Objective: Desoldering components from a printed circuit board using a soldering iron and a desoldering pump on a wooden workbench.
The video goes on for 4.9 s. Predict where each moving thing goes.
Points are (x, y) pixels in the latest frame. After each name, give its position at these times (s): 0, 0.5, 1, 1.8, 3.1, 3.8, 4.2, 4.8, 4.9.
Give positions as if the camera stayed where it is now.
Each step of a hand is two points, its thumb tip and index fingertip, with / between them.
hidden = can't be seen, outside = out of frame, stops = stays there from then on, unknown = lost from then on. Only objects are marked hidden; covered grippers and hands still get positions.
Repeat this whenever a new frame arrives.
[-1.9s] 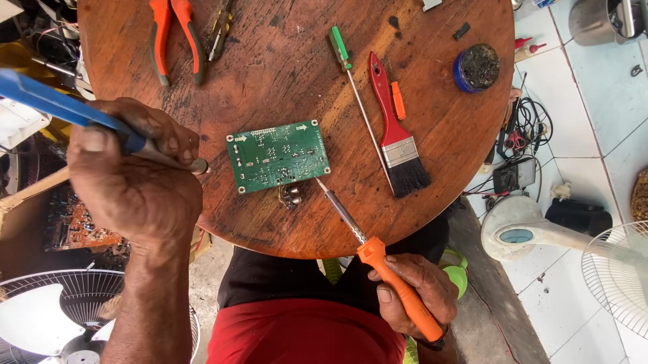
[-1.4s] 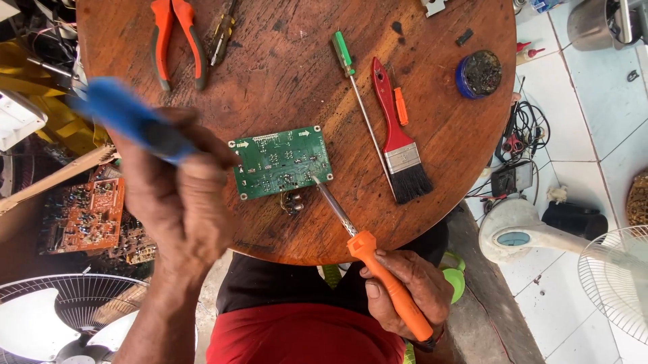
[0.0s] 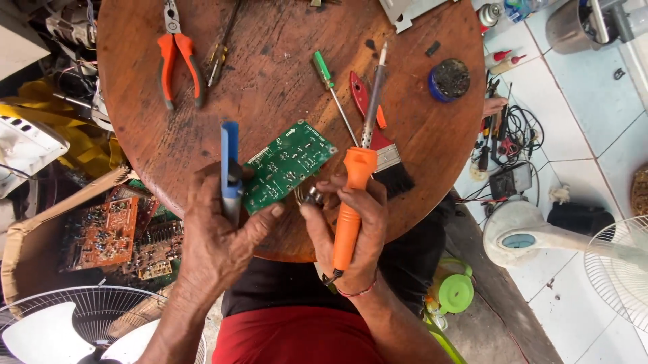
green printed circuit board: (286, 167) (295, 179) (263, 167) (280, 183) (285, 180) stops
orange-handled soldering iron: (360, 162) (379, 179) (403, 208) (356, 260) stops
blue desoldering pump: (231, 182) (237, 199) (241, 196) (216, 201) (225, 175) stops
left hand: (276, 209)/(248, 175) (271, 215)/(274, 205) (267, 213)/(238, 172) (244, 217)/(225, 175) (264, 184)/(266, 167) (268, 186)/(265, 162) (270, 185)/(275, 162) (268, 186)/(265, 162) (269, 186)/(273, 162)
right hand: (309, 206)/(343, 193) (316, 210)/(355, 200) (360, 246)/(389, 233) (355, 296)/(362, 274) (364, 296)/(370, 277) (368, 291)/(374, 272) (371, 289)/(377, 268) (369, 293)/(374, 270) (367, 294)/(372, 273)

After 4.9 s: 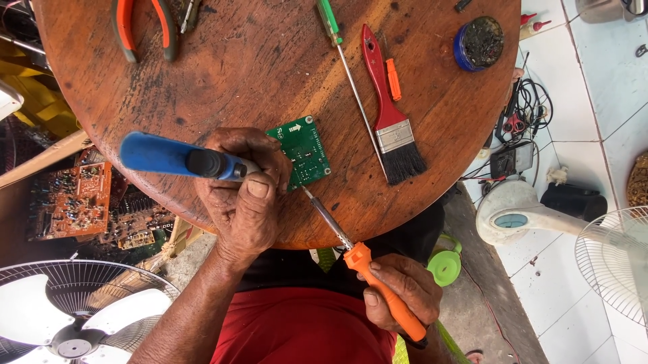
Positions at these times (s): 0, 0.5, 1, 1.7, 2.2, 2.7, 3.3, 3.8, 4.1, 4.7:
blue desoldering pump: (206, 163) (208, 159) (211, 155) (170, 175) (217, 173) (216, 173) (220, 173) (253, 170) (248, 165) (270, 182)
left hand: (261, 180)/(265, 144) (259, 179)/(268, 144) (204, 184)/(258, 128) (142, 179)/(241, 170) (212, 180)/(278, 177) (212, 180)/(277, 178) (217, 181)/(279, 178) (286, 187)/(294, 148) (301, 179)/(294, 146) (311, 182)/(308, 165)

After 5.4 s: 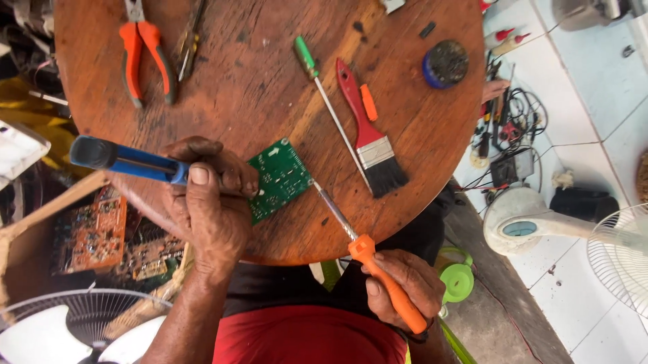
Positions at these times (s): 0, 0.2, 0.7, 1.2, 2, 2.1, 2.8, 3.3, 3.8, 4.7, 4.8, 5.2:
orange-handled soldering iron: (362, 249) (386, 202) (421, 191) (403, 204) (479, 151) (478, 129) (443, 191) (369, 263) (356, 267) (339, 258) stops
blue desoldering pump: (167, 170) (165, 166) (134, 181) (151, 200) (193, 177) (185, 177) (196, 174) (125, 169) (189, 145) (189, 145) (191, 146) (195, 148)
left hand: (200, 169)/(211, 151) (199, 162)/(208, 149) (160, 183)/(161, 158) (192, 196)/(179, 182) (215, 179)/(198, 158) (210, 179)/(190, 165) (219, 185)/(203, 168) (144, 176)/(170, 155) (225, 149)/(233, 138) (213, 152)/(232, 136) (213, 152)/(234, 137) (219, 157)/(235, 147)
right hand: (371, 281)/(377, 258) (392, 231)/(400, 212) (426, 220)/(439, 203) (409, 239)/(419, 216) (482, 176)/(492, 160) (477, 152)/(494, 137) (457, 228)/(468, 202) (382, 296)/(386, 272) (367, 298)/(372, 276) (347, 287)/(353, 267) stops

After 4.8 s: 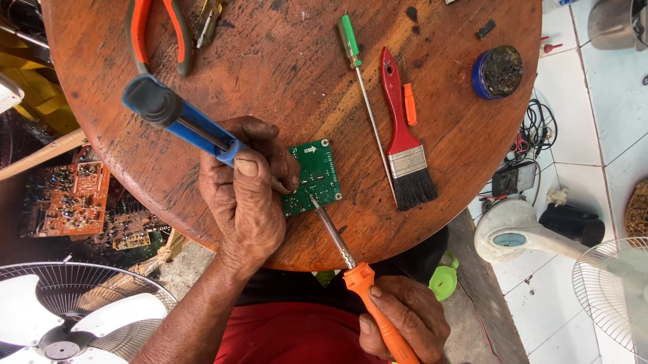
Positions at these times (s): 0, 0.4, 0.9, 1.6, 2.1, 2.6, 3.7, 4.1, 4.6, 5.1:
orange-handled soldering iron: (359, 278) (358, 277) (358, 278) (359, 278) (361, 278) (361, 279) (360, 275) (361, 274) (356, 275) (372, 268)
blue desoldering pump: (217, 145) (221, 148) (225, 152) (230, 150) (231, 149) (233, 148) (238, 141) (243, 136) (261, 140) (228, 141)
left hand: (247, 160)/(266, 136) (253, 166)/(265, 147) (259, 171)/(266, 161) (265, 169)/(270, 143) (266, 166)/(271, 141) (266, 166)/(271, 141) (274, 160)/(284, 133) (274, 152)/(287, 131) (292, 155)/(297, 129) (235, 170)/(268, 130)
right hand: (365, 312)/(373, 290) (363, 311)/(371, 289) (361, 317)/(373, 289) (363, 316)/(371, 289) (366, 318)/(373, 290) (367, 319)/(375, 292) (366, 316)/(371, 287) (366, 310)/(372, 286) (356, 309)/(359, 291) (380, 302)/(393, 283)

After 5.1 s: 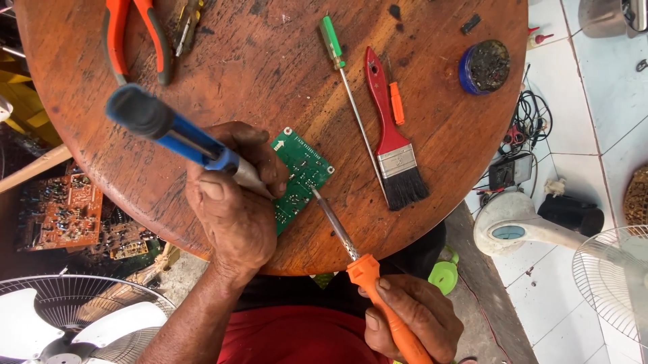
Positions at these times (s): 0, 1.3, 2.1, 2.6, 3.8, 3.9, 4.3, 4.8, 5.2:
blue desoldering pump: (206, 153) (206, 156) (209, 154) (215, 153) (214, 151) (215, 152) (218, 146) (234, 147) (244, 157)
left hand: (211, 183)/(250, 138) (216, 174)/(252, 131) (218, 167)/(254, 130) (229, 170)/(264, 129) (225, 169)/(264, 130) (228, 168)/(265, 129) (254, 159)/(250, 119) (273, 164)/(265, 132) (277, 181)/(273, 140)
right hand: (372, 305)/(385, 286) (366, 295)/(377, 276) (362, 297)/(371, 279) (360, 298)/(370, 279) (367, 296)/(375, 277) (367, 295)/(377, 277) (369, 295)/(378, 279) (370, 296)/(378, 276) (369, 302)/(380, 280)

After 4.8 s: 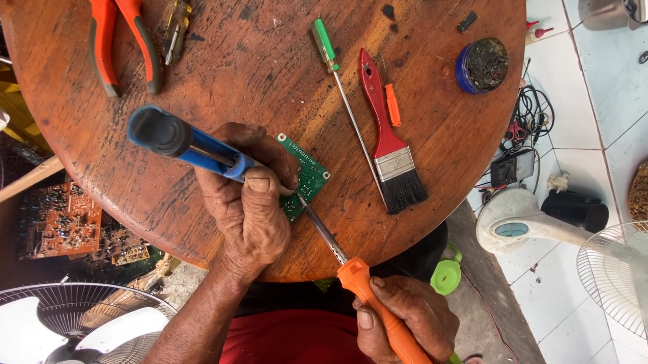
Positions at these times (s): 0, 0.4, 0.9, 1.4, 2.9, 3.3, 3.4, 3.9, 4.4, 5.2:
orange-handled soldering iron: (353, 274) (354, 278) (352, 276) (352, 275) (354, 274) (354, 275) (354, 275) (354, 275) (390, 290) (371, 283)
blue desoldering pump: (221, 159) (229, 170) (164, 224) (174, 200) (210, 155) (211, 153) (214, 153) (235, 161) (122, 196) (63, 195)
left hand: (260, 176)/(253, 141) (264, 194)/(260, 151) (71, 331)/(244, 209) (170, 215)/(234, 205) (263, 177)/(222, 109) (247, 183)/(228, 108) (250, 183)/(232, 109) (264, 184)/(262, 130) (46, 288)/(161, 177) (56, 201)/(94, 182)
right hand: (367, 304)/(375, 283) (367, 309)/(377, 286) (365, 309)/(376, 286) (366, 307)/(374, 283) (366, 304)/(375, 282) (367, 305)/(374, 283) (367, 305)/(375, 284) (368, 307)/(379, 282) (401, 321)/(414, 301) (383, 319)/(396, 293)

